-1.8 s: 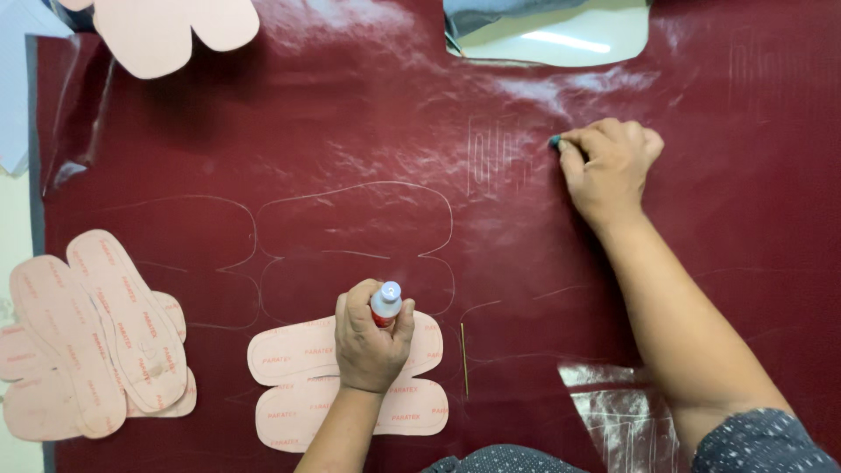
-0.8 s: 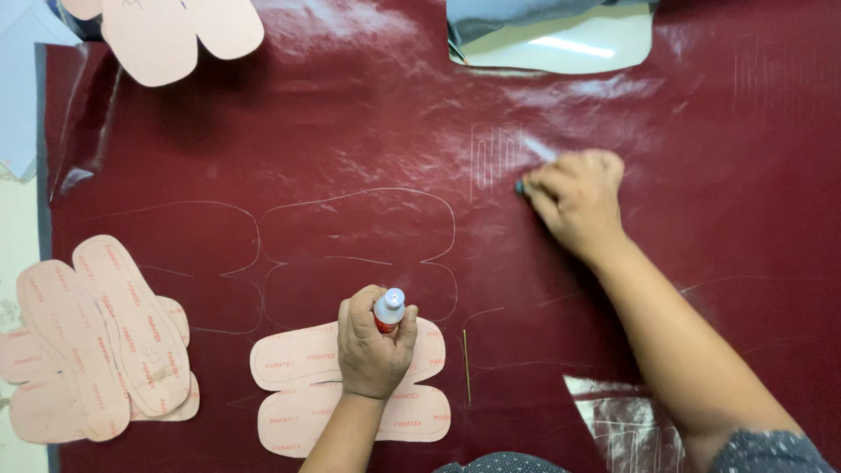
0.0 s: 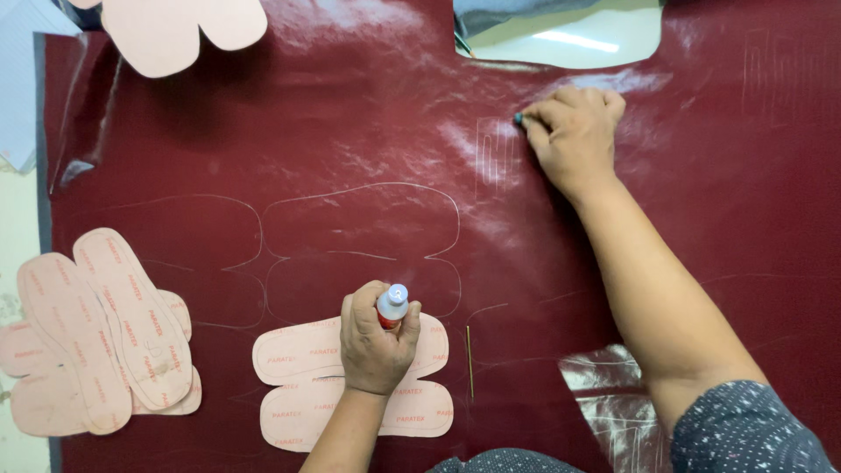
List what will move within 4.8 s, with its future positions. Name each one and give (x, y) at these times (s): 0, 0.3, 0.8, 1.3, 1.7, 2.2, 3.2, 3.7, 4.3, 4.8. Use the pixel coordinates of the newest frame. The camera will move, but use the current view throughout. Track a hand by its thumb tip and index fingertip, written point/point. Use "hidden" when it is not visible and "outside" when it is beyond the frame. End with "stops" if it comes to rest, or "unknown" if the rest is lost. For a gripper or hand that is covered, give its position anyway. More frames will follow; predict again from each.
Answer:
small teal rag: (519, 118) (520, 248) (508, 140) (503, 115) (502, 115) (498, 173) (479, 110) (475, 130) (482, 163) (480, 185)
right hand: (524, 120)/(530, 122) (527, 250)/(529, 245) (513, 139)/(519, 138) (507, 120)/(511, 119) (505, 116)/(509, 115) (505, 176)/(510, 173) (480, 118)/(482, 117) (483, 133)/(486, 131) (492, 171)/(491, 167) (500, 177)/(494, 175)

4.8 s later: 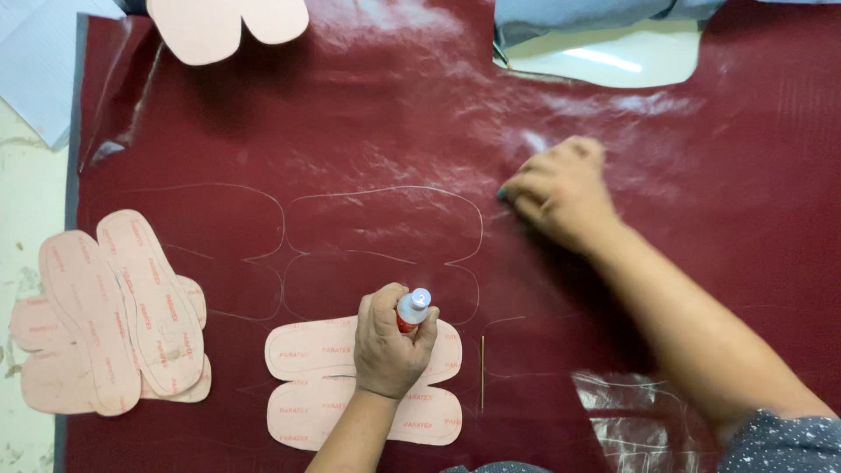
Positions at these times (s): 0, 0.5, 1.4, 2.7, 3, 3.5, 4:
small teal rag: (502, 196) (513, 204) (508, 135) (793, 233) (556, 337) (393, 275) (393, 275)
small bottle with red label: (413, 310) (412, 312) (411, 310) (395, 294) (388, 288) (387, 298) (335, 318)
thin gold marking pen: (482, 372) (482, 372) (482, 372) (482, 372) (482, 372) (498, 345) (526, 332)
left hand: (437, 311)/(404, 289) (437, 312)/(402, 291) (435, 310)/(402, 289) (419, 293)/(386, 270) (418, 284)/(384, 254) (424, 277)/(394, 242) (379, 278)/(337, 246)
right hand: (522, 189)/(516, 186) (526, 214)/(519, 205) (511, 145)/(510, 145) (781, 219)/(787, 221) (556, 325)/(559, 317) (486, 349)/(506, 321) (537, 326)/(543, 302)

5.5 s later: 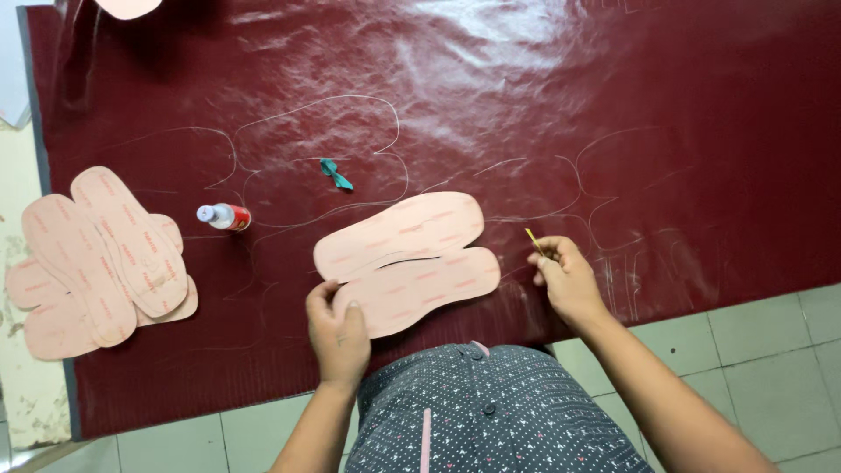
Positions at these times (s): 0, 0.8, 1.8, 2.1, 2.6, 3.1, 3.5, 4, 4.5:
thin gold marking pen: (535, 242) (615, 238) (601, 245) (605, 244) (589, 220) (487, 188) (476, 190) (599, 187) (586, 200)
pink double insole template: (407, 263) (508, 229) (501, 226) (502, 226) (505, 219) stops
left hand: (352, 304)/(334, 281) (469, 316)/(443, 254) (462, 316)/(441, 258) (464, 318)/(441, 259) stops
right hand: (537, 257)/(533, 245) (585, 252)/(585, 249) (580, 257)/(589, 244) (581, 258)/(590, 249) (594, 228)/(585, 224) (491, 204)/(480, 196) (479, 204)/(469, 197) (599, 184)/(592, 189) (594, 197)/(579, 200)

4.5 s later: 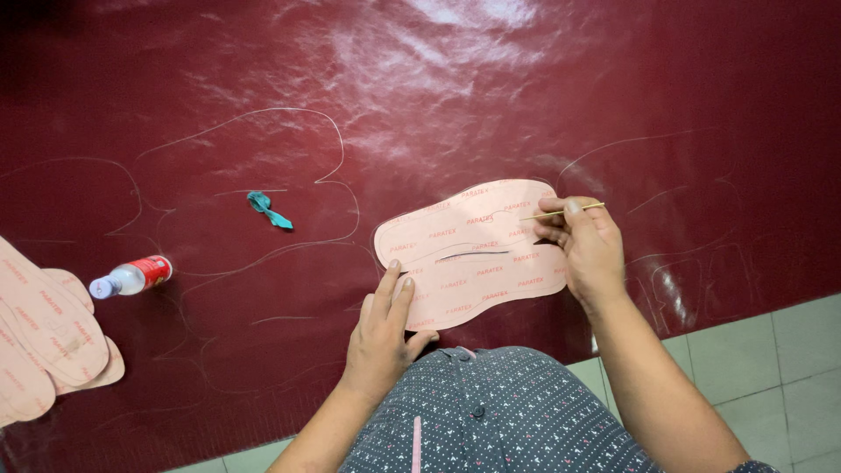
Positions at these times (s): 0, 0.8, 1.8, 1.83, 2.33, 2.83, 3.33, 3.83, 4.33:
thin gold marking pen: (565, 212) (548, 192) (599, 212) (602, 220) (636, 206) (578, 139) (574, 155) stops
pink double insole template: (473, 254) (471, 254) (471, 256) (472, 256) (536, 148) (467, 117) (453, 120) stops
left hand: (435, 341)/(408, 281) (438, 343)/(409, 284) (435, 344)/(410, 288) (434, 345)/(410, 290) (479, 438)/(492, 428) unknown
right hand: (575, 202)/(558, 204) (549, 198)/(540, 185) (601, 209)/(596, 216) (597, 221)/(591, 227) (608, 205)/(603, 201) (548, 140)/(566, 132) (549, 160)/(556, 141) stops

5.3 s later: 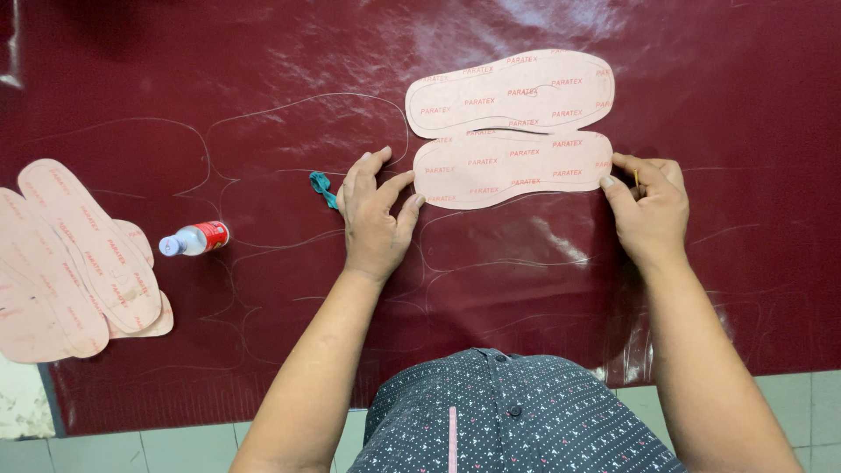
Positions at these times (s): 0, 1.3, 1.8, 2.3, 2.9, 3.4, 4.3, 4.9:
thin gold marking pen: (637, 177) (632, 181) (626, 177) (453, 160) (457, 126) (430, 67) (608, 131) (508, 209)
pink double insole template: (513, 130) (508, 130) (512, 129) (523, 127) (530, 129) (528, 131) (510, 127) (515, 128)
left hand: (422, 201)/(412, 178) (419, 201)/(409, 177) (464, 199)/(468, 173) (524, 224)/(513, 179) (521, 191)/(503, 162) (524, 164)/(506, 140) (490, 184)/(513, 137) (526, 143)/(513, 149)
right hand: (604, 180)/(614, 158) (602, 181)/(613, 159) (605, 180)/(613, 160) (466, 167)/(463, 157) (455, 130)/(462, 127) (412, 56)/(422, 52) (615, 133)/(616, 129) (512, 216)/(513, 207)

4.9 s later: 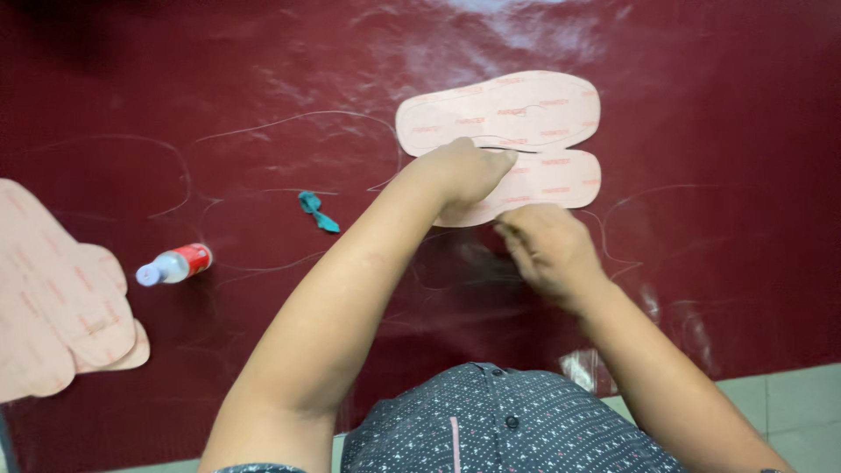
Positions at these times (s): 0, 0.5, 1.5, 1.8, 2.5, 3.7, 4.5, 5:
thin gold marking pen: (499, 226) hidden hidden (608, 180) (637, 333) hidden (767, 186) (744, 155)
pink double insole template: (499, 148) (498, 149) (502, 148) (501, 149) (556, 280) (758, 283) (659, 128) (644, 116)
left hand: (512, 163)/(497, 169) (491, 183)/(497, 162) (498, 201)/(501, 159) (491, 258)/(480, 204) (411, 339)/(399, 303) (418, 319)/(362, 283) (456, 276)/(429, 259) (571, 173)/(559, 138)
right hand: (503, 234)/(505, 224) (489, 242)/(492, 240) (599, 149)/(594, 148) (588, 180)/(597, 157) (611, 322)/(626, 303) (780, 362)/(777, 351) (737, 181)/(736, 167) (710, 156)/(714, 143)

